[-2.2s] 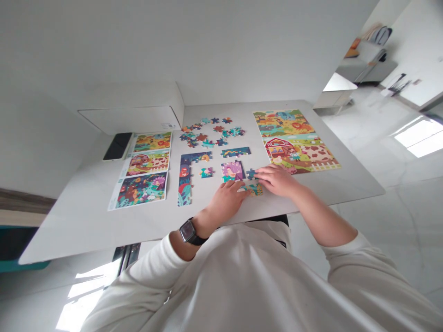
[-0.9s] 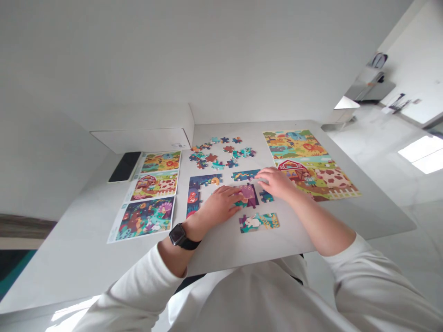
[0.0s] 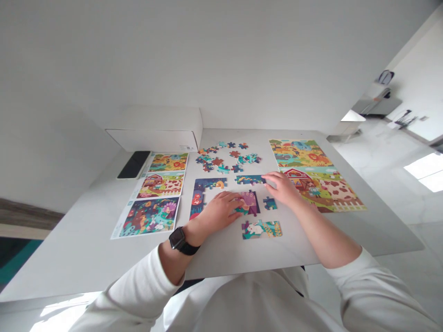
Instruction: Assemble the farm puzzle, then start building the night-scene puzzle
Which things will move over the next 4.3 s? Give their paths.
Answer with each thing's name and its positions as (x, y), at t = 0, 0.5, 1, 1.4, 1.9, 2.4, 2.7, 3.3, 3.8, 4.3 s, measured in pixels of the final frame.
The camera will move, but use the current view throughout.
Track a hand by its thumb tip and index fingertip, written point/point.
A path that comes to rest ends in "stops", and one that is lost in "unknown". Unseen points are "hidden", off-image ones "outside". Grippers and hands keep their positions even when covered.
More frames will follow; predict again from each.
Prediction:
light teal puzzle piece: (221, 145) (221, 145) (221, 145) (221, 145) (221, 145) (221, 145) (221, 145) (226, 146) (228, 141) (255, 188)
left hand: (240, 213)/(246, 207) (239, 206)/(241, 204) (238, 208)/(239, 206) (238, 208)/(239, 206) (238, 209)/(237, 207) (237, 208)/(238, 207) (238, 208)/(238, 208) (237, 207)/(236, 209) (237, 206)/(237, 206) (233, 197)/(235, 199)
right hand: (266, 184)/(260, 179) (262, 164)/(261, 160) (244, 162)/(242, 159) (227, 171)/(227, 165) (231, 171)/(230, 165) (221, 158)/(220, 154) (224, 149)/(219, 142) (226, 152)/(224, 147) (226, 141)/(231, 138) (256, 184)/(260, 181)

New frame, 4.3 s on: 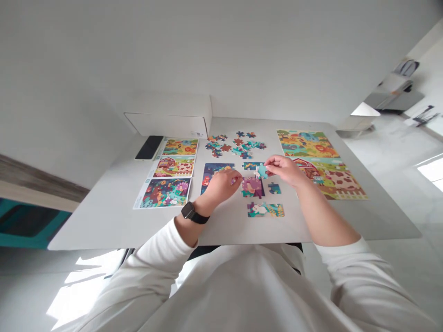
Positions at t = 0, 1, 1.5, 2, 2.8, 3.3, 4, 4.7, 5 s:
light teal puzzle piece: (261, 171) (250, 187) (243, 182) (238, 187) (236, 198) stops
left hand: (239, 179)/(241, 181) (245, 186)/(240, 190) (239, 182)/(235, 180) (233, 187)/(232, 184) (228, 192)/(227, 192) (236, 204)/(239, 198) (236, 202)/(244, 195) (231, 185)/(235, 182) (213, 171)/(217, 171)
right hand: (262, 167)/(265, 165) (252, 186)/(253, 183) (256, 178)/(254, 176) (253, 192)/(247, 188) (253, 191)/(248, 187) (255, 190)/(247, 186) (255, 194)/(251, 194) (257, 190)/(253, 191) (262, 179)/(258, 179)

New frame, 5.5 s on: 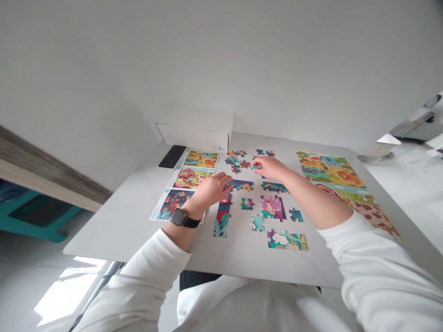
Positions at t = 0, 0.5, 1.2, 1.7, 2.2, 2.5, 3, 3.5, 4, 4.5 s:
dark blue and teal puzzle piece: (230, 161) (230, 161) (263, 185) (276, 218) (274, 219) (274, 219) (275, 217) (276, 216) (282, 213) (303, 196)
left hand: (231, 185)/(232, 184) (240, 192)/(241, 193) (258, 221)/(260, 218) (266, 221)/(263, 219) (266, 220)/(262, 225) (268, 220)/(262, 225) (267, 218)/(263, 220) (274, 225)/(265, 224) (273, 227)/(266, 226) (268, 223)/(265, 222)
right hand: (253, 170)/(252, 168) (231, 164)/(231, 159) (268, 192)/(265, 177) (280, 223)/(278, 206) (280, 225)/(275, 209) (280, 224)/(274, 209) (280, 223)/(277, 208) (280, 225)/(279, 210) (287, 221)/(287, 206) (306, 200)/(302, 186)

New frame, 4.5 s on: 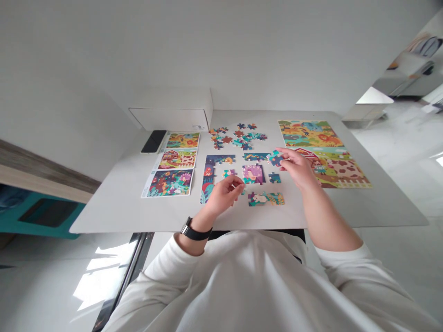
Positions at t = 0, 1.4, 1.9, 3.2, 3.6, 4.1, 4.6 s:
dark blue and teal puzzle piece: (276, 158) (247, 161) (248, 161) (251, 158) (241, 169) (241, 173) (241, 173)
left hand: (244, 185)/(242, 186) (266, 195)/(266, 187) (266, 196)/(266, 187) (245, 165)/(245, 163) (237, 171)/(243, 163) (238, 170)/(237, 170) (237, 172)/(235, 170)
right hand: (278, 162)/(275, 150) (251, 164)/(247, 161) (251, 165)/(247, 162) (252, 157)/(254, 153) (247, 159)/(247, 158) (255, 173)/(247, 170) (253, 175)/(246, 172)

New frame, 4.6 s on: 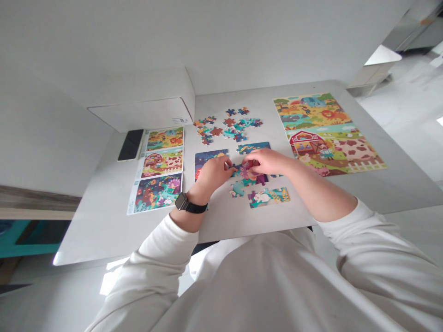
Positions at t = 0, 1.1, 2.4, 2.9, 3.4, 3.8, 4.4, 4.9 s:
reddish-brown puzzle piece: (217, 132) (217, 132) (217, 132) (217, 132) (217, 132) (218, 131) (233, 144) (237, 155)
left hand: (233, 169)/(230, 167) (213, 169)/(216, 162) (221, 167)/(222, 167) (224, 169)/(222, 174) (222, 175)/(222, 171) (222, 170)/(223, 168) (215, 151)/(215, 151) (230, 160)/(230, 161)
right hand: (252, 170)/(243, 168) (248, 172)/(239, 171) (251, 166)/(243, 164) (249, 141)/(244, 142) (221, 135)/(221, 130) (218, 136)/(220, 130) (229, 141)/(232, 135) (239, 144)/(239, 146)

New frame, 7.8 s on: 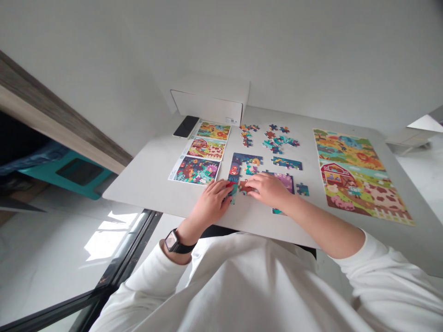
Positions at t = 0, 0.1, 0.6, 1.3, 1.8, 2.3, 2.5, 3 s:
right hand: (249, 192)/(245, 189) (248, 192)/(244, 189) (247, 192)/(243, 189) (246, 193)/(241, 189) (246, 192)/(241, 190) (266, 187)/(259, 183) (280, 190)/(274, 185) (285, 193)/(279, 189)

